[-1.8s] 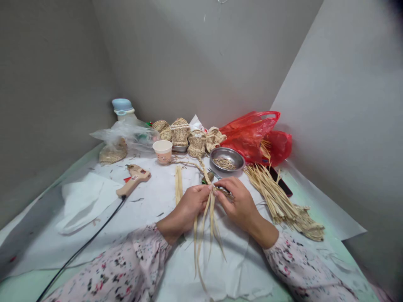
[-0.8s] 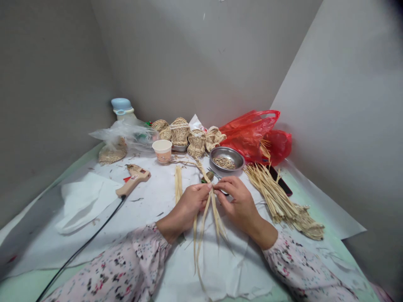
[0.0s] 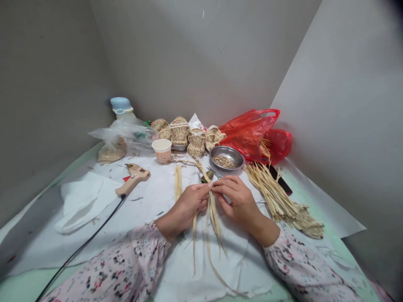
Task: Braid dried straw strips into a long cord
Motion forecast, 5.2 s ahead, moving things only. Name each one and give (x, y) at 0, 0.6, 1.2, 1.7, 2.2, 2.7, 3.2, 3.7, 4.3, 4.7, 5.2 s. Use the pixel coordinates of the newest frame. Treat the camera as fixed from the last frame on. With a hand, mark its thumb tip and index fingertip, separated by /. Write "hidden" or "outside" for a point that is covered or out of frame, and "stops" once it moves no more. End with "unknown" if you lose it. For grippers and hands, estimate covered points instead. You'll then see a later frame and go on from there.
braided straw cord with loose ends: (210, 187) (203, 181) (195, 173) (205, 178) (213, 186) (214, 188) (215, 190) (216, 190) (216, 188) (219, 188) (221, 187)
left hand: (215, 185)/(215, 194) (208, 177)/(209, 185) (197, 167)/(200, 175) (209, 176)/(210, 185) (220, 189)/(222, 199) (220, 191)/(219, 200) (217, 195)/(219, 202) (215, 194)/(214, 204) (214, 192)/(213, 201) (223, 199)/(225, 213) (222, 202)/(226, 216)
right hand: (220, 195)/(210, 192) (209, 212)/(214, 213) (216, 218)/(227, 218) (256, 172)/(249, 173) (218, 192)/(214, 200) (218, 192)/(214, 193) (218, 194)/(216, 201) (219, 193)/(219, 197) (219, 191)/(219, 197) (221, 187)/(220, 191) (222, 185)/(222, 189)

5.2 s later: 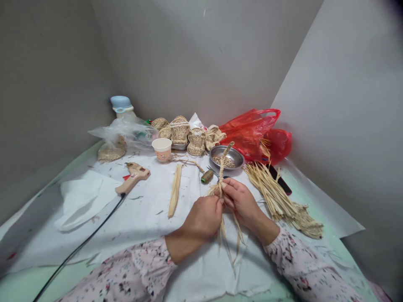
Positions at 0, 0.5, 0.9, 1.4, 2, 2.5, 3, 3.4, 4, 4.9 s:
braided straw cord with loose ends: (220, 186) (220, 182) (218, 186) (216, 190) (215, 189) (212, 191) (210, 186) (210, 185) (211, 185) (204, 176)
left hand: (221, 202)/(225, 216) (211, 180)/(213, 186) (221, 185)/(219, 194) (223, 190)/(214, 204) (216, 194)/(211, 202) (214, 187)/(211, 199) (214, 183)/(210, 195) (213, 183)/(211, 194) (217, 185)/(213, 196) (206, 174)/(209, 181)
right hand: (222, 185)/(222, 188) (221, 185)/(221, 188) (219, 189)/(220, 192) (217, 193)/(217, 197) (219, 193)/(214, 195) (219, 193)/(214, 196) (214, 205)/(209, 205) (215, 195)/(221, 190) (219, 193)/(217, 193) (223, 202)/(219, 205)

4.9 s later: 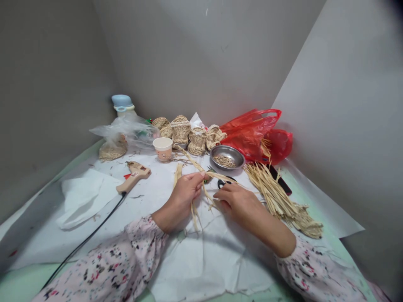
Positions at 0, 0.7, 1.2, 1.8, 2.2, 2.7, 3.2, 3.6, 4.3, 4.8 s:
braided straw cord with loose ends: (204, 175) (211, 179) (212, 181) (212, 182) (217, 185) (215, 186) (214, 187) (216, 186) (220, 182) (226, 179)
left hand: (207, 173)/(209, 180) (213, 177)/(215, 186) (215, 180)/(212, 192) (216, 182)/(211, 195) (221, 188)/(218, 199) (219, 190)/(220, 197) (217, 190)/(219, 199) (215, 189)/(216, 198) (220, 198)/(219, 206) (221, 188)/(219, 198)
right hand: (223, 201)/(219, 204) (225, 186)/(222, 179) (220, 193)/(215, 183) (219, 190)/(216, 182) (224, 187)/(213, 185) (223, 189)/(215, 194) (220, 191)/(214, 192) (222, 188)/(217, 190) (223, 183)/(220, 186) (226, 180)/(227, 183)

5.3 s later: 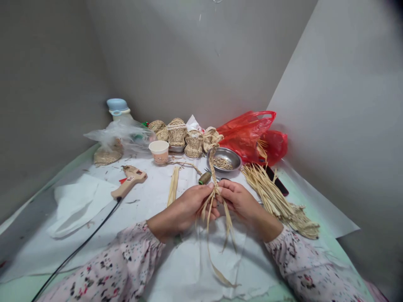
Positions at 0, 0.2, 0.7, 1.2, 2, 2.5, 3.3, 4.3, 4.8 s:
braided straw cord with loose ends: (216, 188) (216, 189) (216, 190) (214, 191) (207, 189) (209, 186) (212, 191) (208, 186) (207, 184)
dried straw strip: hidden hidden hidden hidden hidden hidden hidden (229, 175) (222, 208)
left hand: (217, 185)/(220, 198) (217, 186)/(217, 197) (220, 188)/(213, 205) (218, 193)/(214, 206) (211, 187)/(205, 200) (213, 185)/(213, 196) (215, 195)/(217, 203) (212, 192)/(211, 199) (210, 185)/(207, 195)
right hand: (216, 190)/(217, 195) (216, 190)/(216, 194) (216, 192)/(216, 198) (216, 194)/(213, 200) (213, 206)/(207, 203) (222, 194)/(220, 199) unknown

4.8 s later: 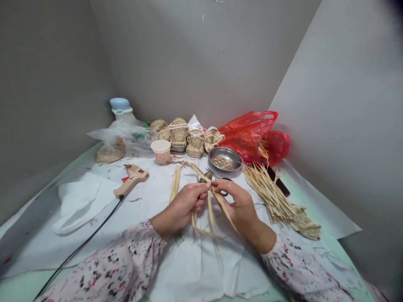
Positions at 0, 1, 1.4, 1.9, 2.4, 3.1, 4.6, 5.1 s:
braided straw cord with loose ends: (208, 184) (209, 182) (213, 185) (214, 186) (214, 187) (213, 187) (214, 188) (218, 188)
dried straw strip: (224, 207) (211, 210) (212, 215) (219, 219) (215, 219) (213, 221) hidden hidden
left hand: (212, 185)/(208, 194) (211, 184)/(209, 192) (216, 188)/(214, 197) (217, 188)/(215, 199) (218, 188)/(212, 200) (218, 190)/(220, 198) (211, 192)/(211, 196) (218, 201)/(216, 208)

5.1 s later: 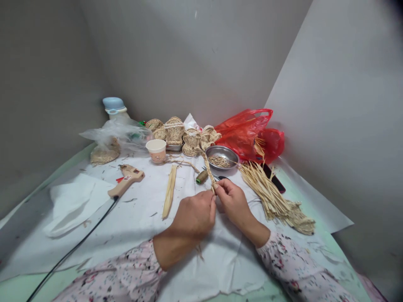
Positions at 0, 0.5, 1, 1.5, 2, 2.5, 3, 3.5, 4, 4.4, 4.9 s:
braided straw cord with loose ends: (213, 187) (216, 184) (213, 185) (212, 187) (211, 188) (206, 189) (205, 186) (204, 184) (207, 186) (205, 184) (203, 183)
dried straw strip: hidden hidden hidden hidden hidden hidden hidden (249, 182) (254, 173) (225, 190) (201, 209)
left hand: (214, 200)/(212, 206) (220, 208)/(216, 216) (209, 183)/(211, 192) (216, 187)/(214, 198) (212, 188)/(209, 200) (207, 187)/(206, 197) (207, 184)/(207, 194) (207, 182)/(208, 193) (210, 185)/(210, 195) (207, 183)/(207, 193) (206, 182)/(200, 195)
right hand: (216, 186)/(214, 191) (217, 184)/(218, 189) (215, 186)/(215, 192) (213, 188)/(214, 193) (213, 189)/(209, 191) (213, 194)/(209, 197) (209, 209)/(205, 211) (244, 183)/(246, 183) (245, 172)/(244, 177) (222, 192)/(212, 189) (206, 227)/(198, 229)

